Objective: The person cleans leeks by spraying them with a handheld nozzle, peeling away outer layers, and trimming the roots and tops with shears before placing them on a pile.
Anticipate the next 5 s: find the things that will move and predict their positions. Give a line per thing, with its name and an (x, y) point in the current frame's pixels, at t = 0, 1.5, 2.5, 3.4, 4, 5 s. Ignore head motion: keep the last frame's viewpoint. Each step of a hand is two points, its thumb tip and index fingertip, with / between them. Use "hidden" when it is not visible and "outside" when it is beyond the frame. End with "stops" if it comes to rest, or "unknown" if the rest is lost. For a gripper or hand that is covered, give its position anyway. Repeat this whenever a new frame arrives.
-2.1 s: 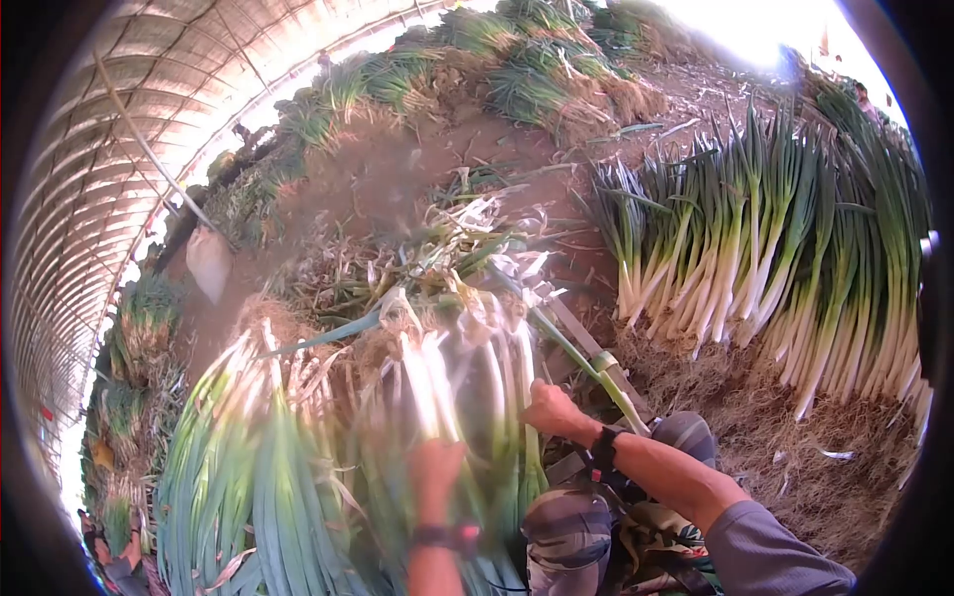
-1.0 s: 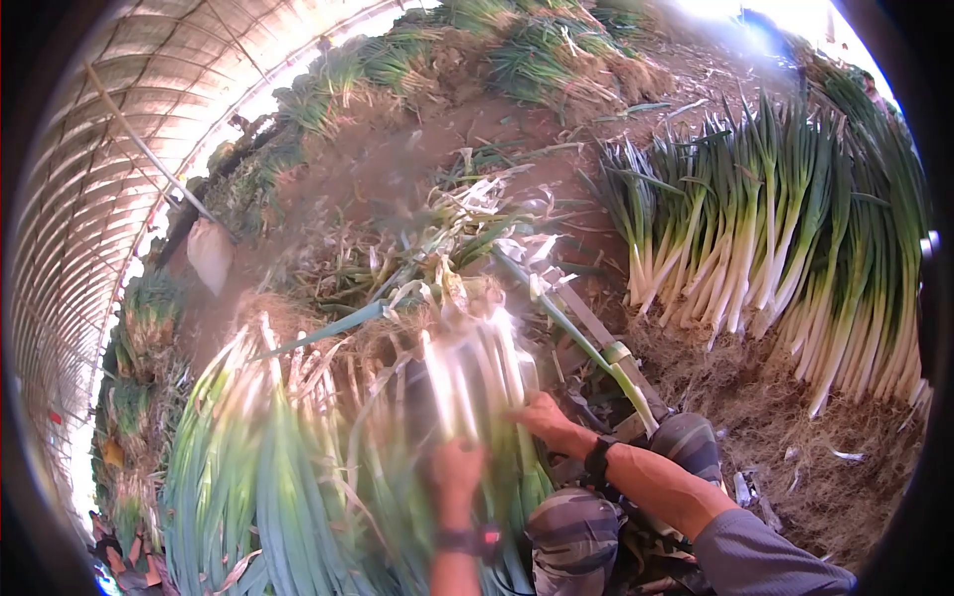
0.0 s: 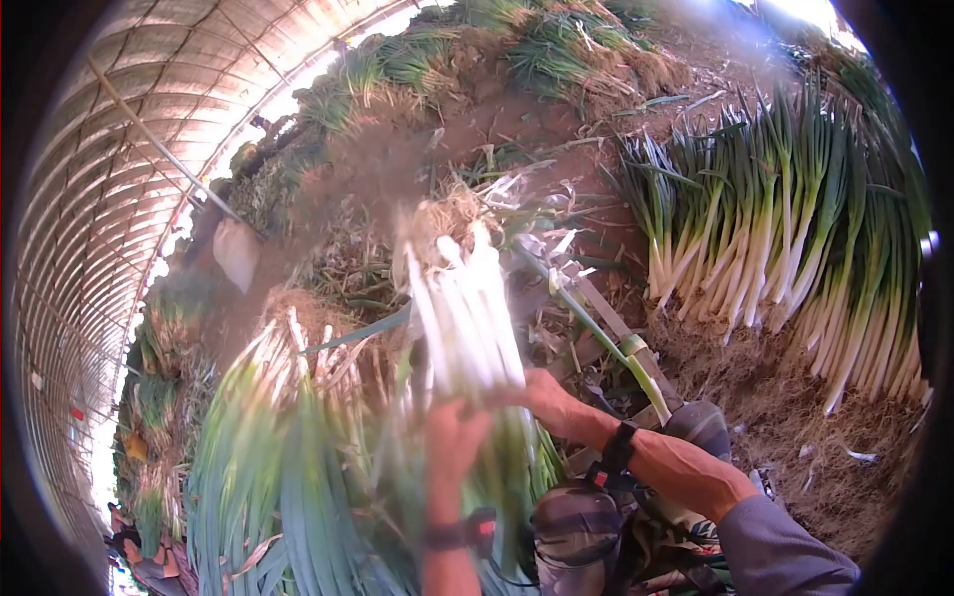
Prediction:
bunch of peeled leeks: (480, 399) (476, 476) (476, 535) (471, 552) (459, 543) (444, 562)
clump of leek skins and leaves: hidden (499, 364) (535, 258) (523, 259) (503, 469) (509, 421)
left hand: (486, 417)/(481, 408) (504, 479)/(492, 456) (488, 531)/(482, 543) (487, 541)/(470, 568) (475, 545)/(476, 530) (443, 585)/(472, 566)
right hand: (496, 400)/(488, 398) (489, 410)/(483, 350) (514, 218)/(493, 222) (522, 187)/(513, 183) (483, 443)/(466, 426) (483, 379)/(458, 363)

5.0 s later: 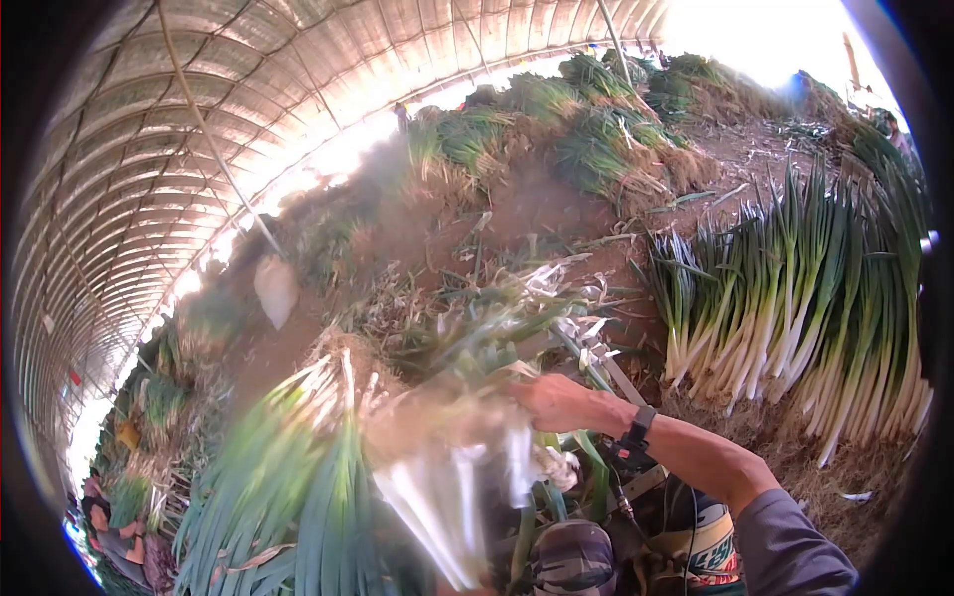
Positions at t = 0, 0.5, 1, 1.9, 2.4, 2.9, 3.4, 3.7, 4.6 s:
bunch of peeled leeks: (465, 578) (499, 568) (486, 575) (460, 588) (475, 590) (477, 591) outside outside outside
clump of leek skins and leaves: (544, 454) (549, 386) (515, 342) (447, 252) (465, 311) stops
left hand: outside/(488, 588) (490, 590)/(511, 584) unknown
right hand: (527, 419)/(509, 405) (529, 314)/(527, 317) unknown

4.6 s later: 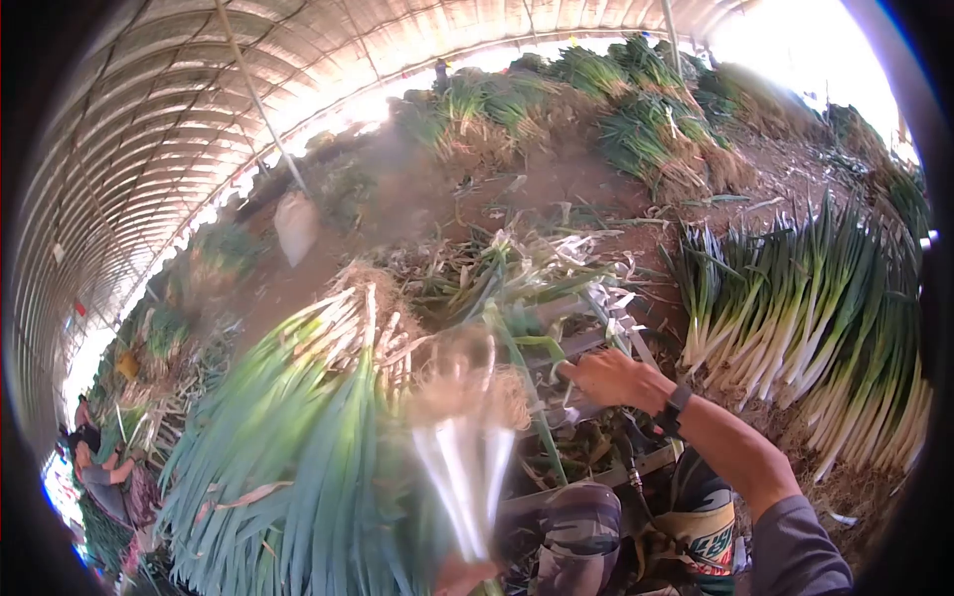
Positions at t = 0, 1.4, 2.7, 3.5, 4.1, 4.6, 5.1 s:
bunch of peeled leeks: (474, 560) (522, 553) (509, 554) (251, 423) (167, 230) (552, 335) (601, 443)
left hand: (462, 577)/(487, 555) (546, 557)/(520, 543) (526, 558)/(505, 547) (230, 394)/(229, 392) (148, 120)/(131, 140) (609, 351)/(609, 331) (632, 455)/(633, 435)
right hand: (587, 379)/(578, 373) (581, 248)/(556, 219) (593, 307)/(559, 280) (629, 460)/(615, 446) (659, 453)/(648, 442) (708, 483)/(702, 449) (735, 445)/(722, 401)

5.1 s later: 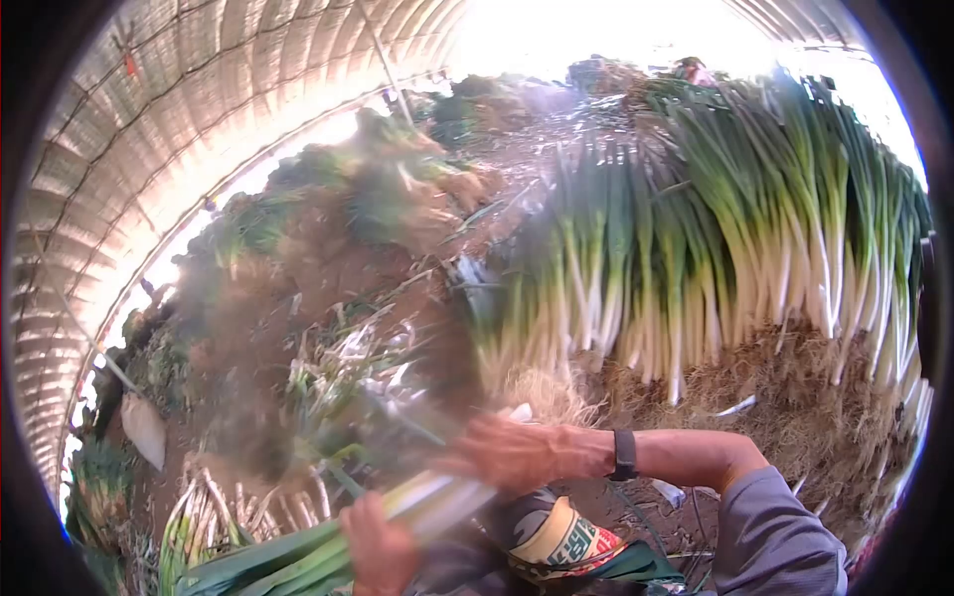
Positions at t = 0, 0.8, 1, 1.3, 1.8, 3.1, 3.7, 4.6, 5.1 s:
bunch of peeled leeks: (391, 521) (381, 412) (489, 197) (644, 237) (469, 335) stops
spray nozzle with hose: hidden hidden hidden hidden hidden (469, 498) (374, 491) (361, 479) (365, 483)
single leek: (336, 556) (336, 556) (336, 556) (336, 556) (336, 556) (336, 556) (336, 556) (352, 547) (352, 538)
pair of leeks: (317, 565) (317, 565) (317, 565) (317, 565) (317, 565) (317, 565) (320, 568) (349, 558) (363, 558)
thin leek: hidden hidden hidden hidden hidden (311, 572) (313, 574) (343, 562) (355, 562)
left hand: (399, 526)/(386, 512) (424, 424)/(427, 407) (524, 258)/(554, 226) (435, 396)/(432, 372) (371, 558)/(361, 548) outside outside (358, 572)/(349, 579) (375, 575)/(372, 585)
right hand: (479, 477)/(430, 455) (543, 416)/(525, 367) (578, 332)/(587, 286) (620, 314)/(631, 299) (598, 353)/(603, 333) (471, 514)/(456, 471) (381, 510)/(383, 484) (370, 496)/(369, 472) (376, 502)/(373, 474)

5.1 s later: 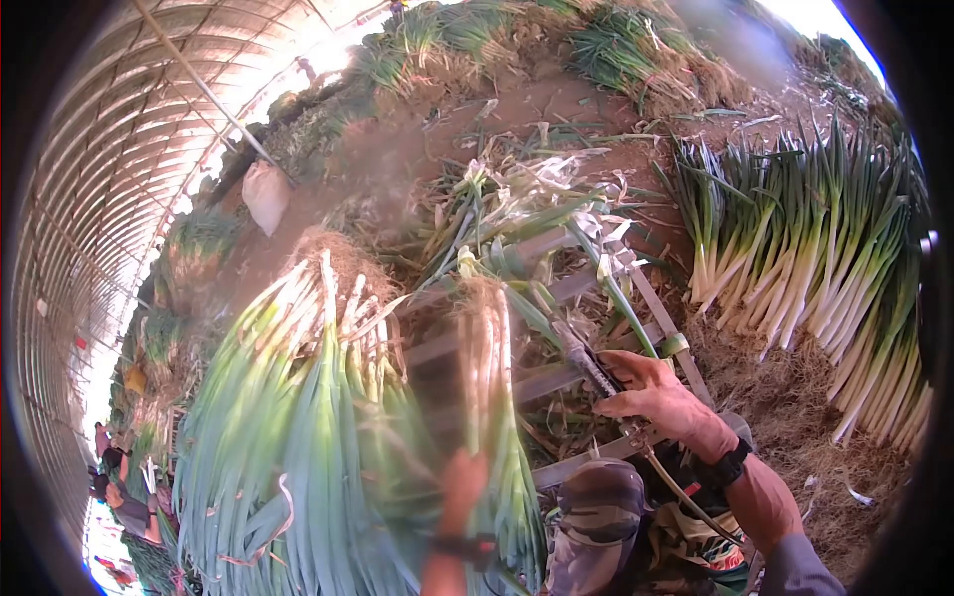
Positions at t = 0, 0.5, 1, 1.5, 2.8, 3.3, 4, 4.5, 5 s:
spray nozzle with hose: (593, 370) (586, 392) (578, 427) (572, 452) (558, 418) (532, 376) (565, 409) (532, 467) (528, 472)
single leek: (505, 425) (505, 425) (505, 425) (505, 427) (502, 424) (499, 420) (507, 437) (490, 450) (490, 450)
thin leek: (468, 425) (439, 420) stops
left hand: (485, 453)/(470, 459) (460, 434)/(444, 443) (494, 435)/(487, 432) (517, 445)/(500, 433) (522, 441)/(515, 427) (538, 434)/(521, 419) (536, 430)/(525, 423) (521, 462)/(500, 448) (533, 462)/(534, 450)
right hand: (608, 411)/(602, 358) (594, 434)/(596, 380) (591, 469)/(591, 413) (596, 483)/(601, 449) (574, 450)/(586, 415) (557, 402)/(568, 374) (588, 439)/(591, 400) (560, 500)/(560, 463) (557, 502)/(562, 467)

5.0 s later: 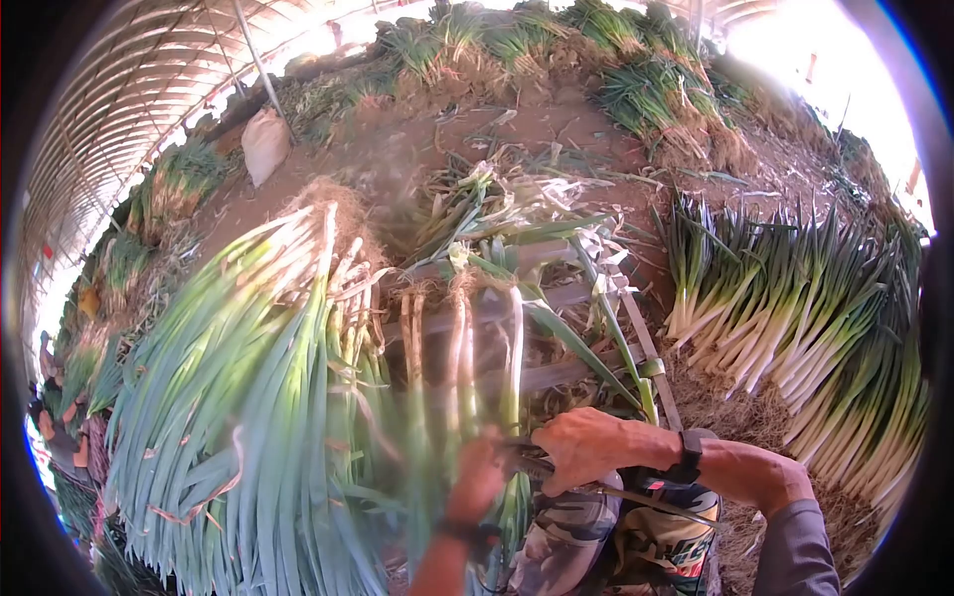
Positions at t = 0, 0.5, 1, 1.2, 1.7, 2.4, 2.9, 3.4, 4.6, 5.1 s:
spray nozzle with hose: (525, 456) (513, 424) (512, 427) (508, 405) (494, 370) (544, 405) (527, 464) (508, 478) (489, 422) (478, 375)
left hand: (506, 457)/(508, 444) (496, 451)/(490, 436) (480, 438)/(463, 421) (477, 430)/(462, 419) (476, 428)/(464, 422) (484, 428)/(470, 415) (460, 463)/(446, 449) (464, 459)/(447, 452) (376, 400)/(362, 387) (454, 434)/(442, 428)
right hand: (554, 488)/(557, 456) (538, 451)/(540, 427) (539, 455)/(536, 431) (526, 429)/(529, 406) (512, 394)/(524, 373) (569, 443)/(573, 409) (556, 494)/(556, 460) (547, 506)/(550, 478) (515, 452)/(522, 432) (496, 396)/(501, 376)

